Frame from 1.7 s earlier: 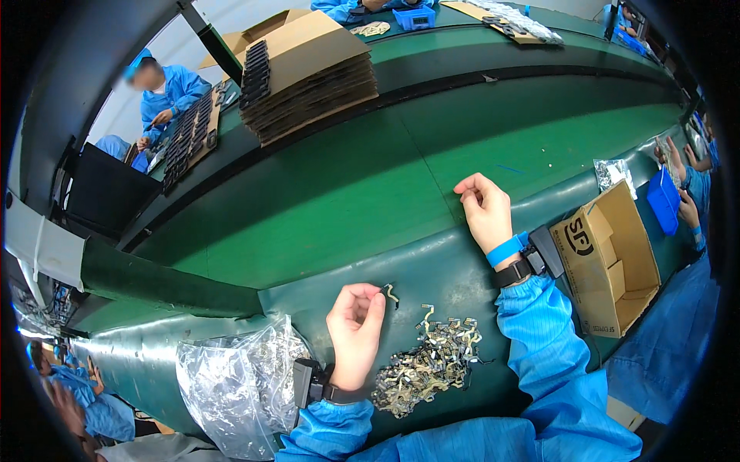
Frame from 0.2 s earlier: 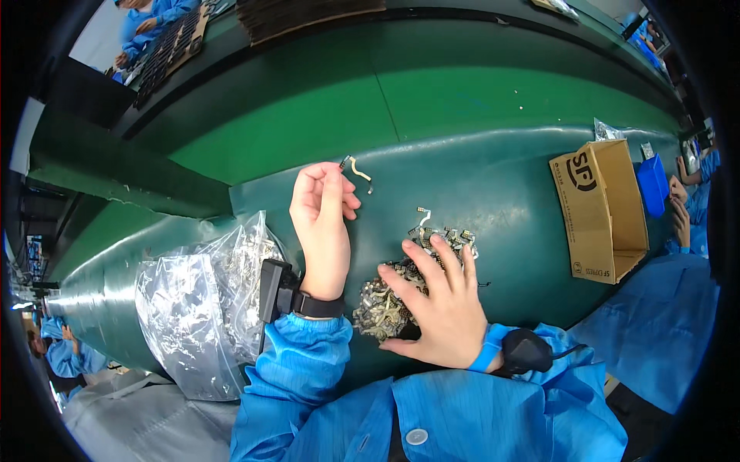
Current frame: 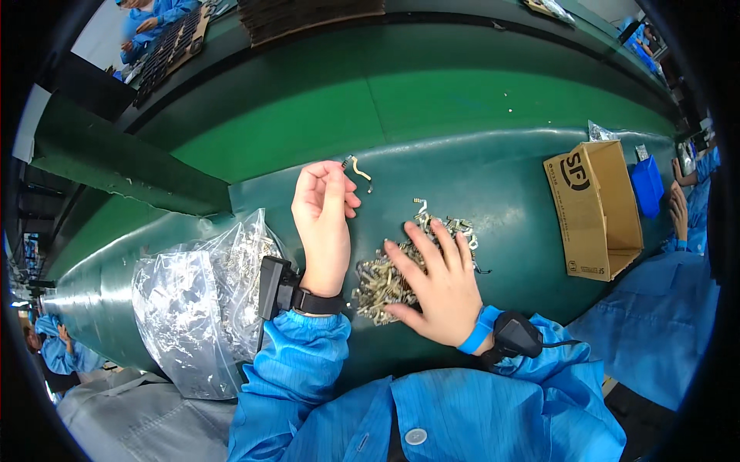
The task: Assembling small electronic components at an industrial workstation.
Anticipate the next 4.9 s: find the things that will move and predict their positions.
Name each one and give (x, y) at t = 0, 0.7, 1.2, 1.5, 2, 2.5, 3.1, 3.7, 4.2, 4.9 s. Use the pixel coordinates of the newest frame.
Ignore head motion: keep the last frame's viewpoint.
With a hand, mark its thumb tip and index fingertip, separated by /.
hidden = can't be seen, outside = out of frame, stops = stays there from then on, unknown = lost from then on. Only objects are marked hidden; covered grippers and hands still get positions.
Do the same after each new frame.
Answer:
small gold flex cable: (358, 171) (364, 163) (361, 163) (362, 163) (360, 163) (361, 162) (361, 164) (374, 165) (371, 162) (360, 189)
left hand: (334, 168)/(344, 169) (364, 179)/(353, 162) (361, 175)/(348, 161) (361, 175)/(350, 160) (359, 175)/(348, 161) (360, 174)/(350, 160) (353, 176)/(351, 164) (362, 182)/(361, 168) (356, 181)/(359, 164) (342, 178)/(342, 187)
right hand: (393, 309)/(390, 251) (432, 255)/(432, 238) (457, 250)/(451, 234) (442, 277)/(433, 233) (451, 279)/(437, 254) (400, 298)/(387, 280) (437, 291)/(432, 238) (447, 281)/(430, 233) (445, 226)/(433, 198) (465, 136)/(458, 134)

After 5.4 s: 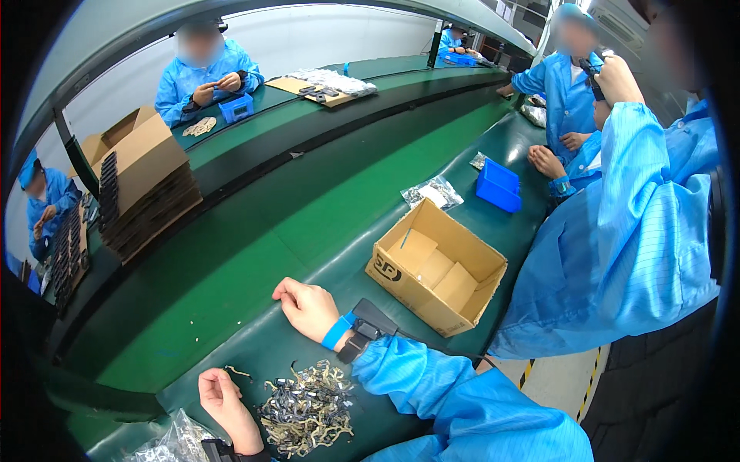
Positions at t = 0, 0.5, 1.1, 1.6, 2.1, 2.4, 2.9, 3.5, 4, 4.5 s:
small gold flex cable: (237, 372) (236, 372) (239, 373) (233, 370) (234, 370) (234, 371) (241, 366) (251, 352) (249, 356) (249, 370)
right hand: (286, 294)/(280, 294) (285, 294)/(280, 294) (286, 294)/(281, 293) (284, 296)/(280, 297) (285, 295)/(279, 295) (284, 297)/(279, 296) (287, 298)/(278, 294) (307, 274)/(305, 281) (301, 284)/(296, 288) (293, 295)/(290, 296)

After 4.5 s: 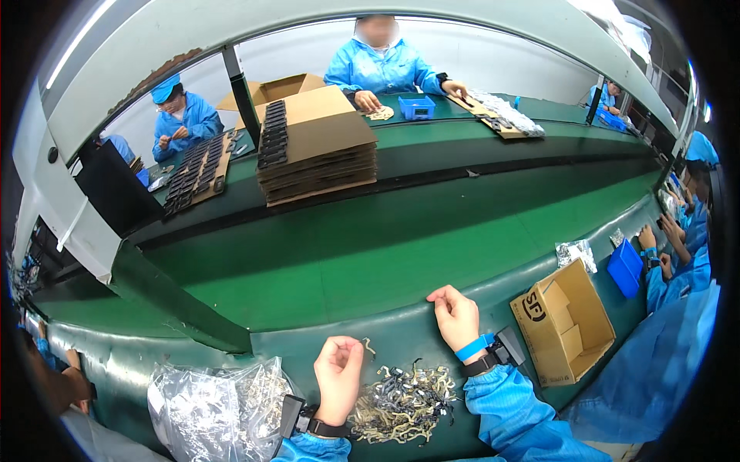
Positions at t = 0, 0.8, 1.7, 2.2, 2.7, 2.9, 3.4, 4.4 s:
small gold flex cable: (369, 348) (368, 348) (351, 349) stops
left hand: (360, 345)/(357, 345) (358, 345)/(355, 346) (338, 342)/(339, 345) (342, 341)/(343, 346) (336, 340)/(338, 345) stops

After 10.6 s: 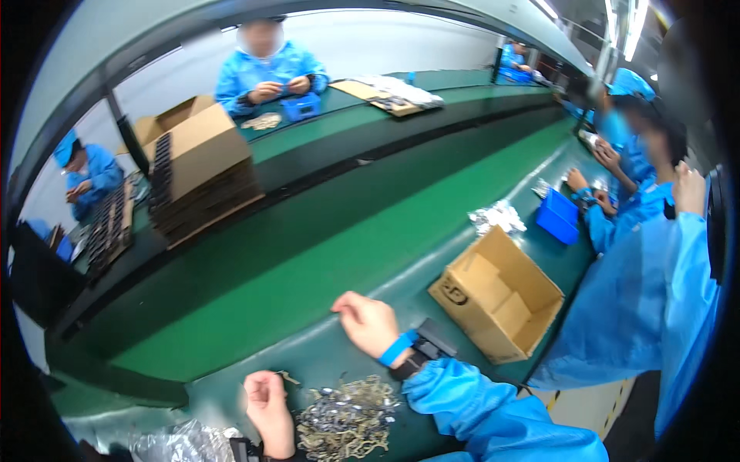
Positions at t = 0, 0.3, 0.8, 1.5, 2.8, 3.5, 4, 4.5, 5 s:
small gold flex cable: (289, 379) (287, 382) (289, 376) (285, 377) (275, 369) hidden hidden hidden hidden
left hand: (271, 376)/(272, 381) (274, 376)/(273, 380) (278, 376)/(276, 377) (270, 377)/(270, 379) (262, 372)/(265, 375) (264, 372)/(265, 372) (264, 371)/(263, 371) (261, 366)/(261, 366) (263, 365)/(263, 364)

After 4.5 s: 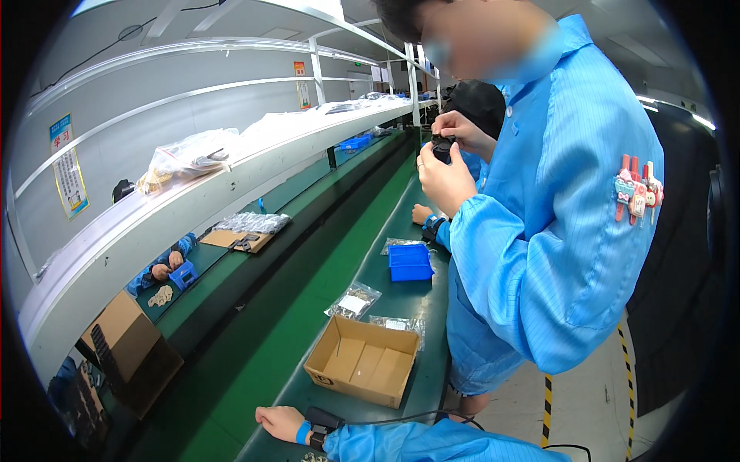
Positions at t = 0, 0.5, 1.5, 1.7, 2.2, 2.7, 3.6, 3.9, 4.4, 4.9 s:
small gold flex cable: hidden hidden outside outside outside outside (243, 442) (243, 442) (231, 446) outside
black plastic housing: (443, 149) (443, 149) (443, 149) (443, 149) (407, 340) (375, 380) (311, 441) (290, 460) (276, 457) outside
left hand: outside outside outside outside outside outside outside/(236, 450) outside/(238, 449) outside/(226, 457) outside
right hand: (272, 377)/(268, 380) (260, 389)/(254, 392) (411, 312)/(407, 301) (440, 297)/(418, 280) (441, 320)/(390, 307) (408, 331)/(333, 364) (292, 432)/(275, 418) (270, 453)/(255, 432) (246, 452)/(234, 429) outside

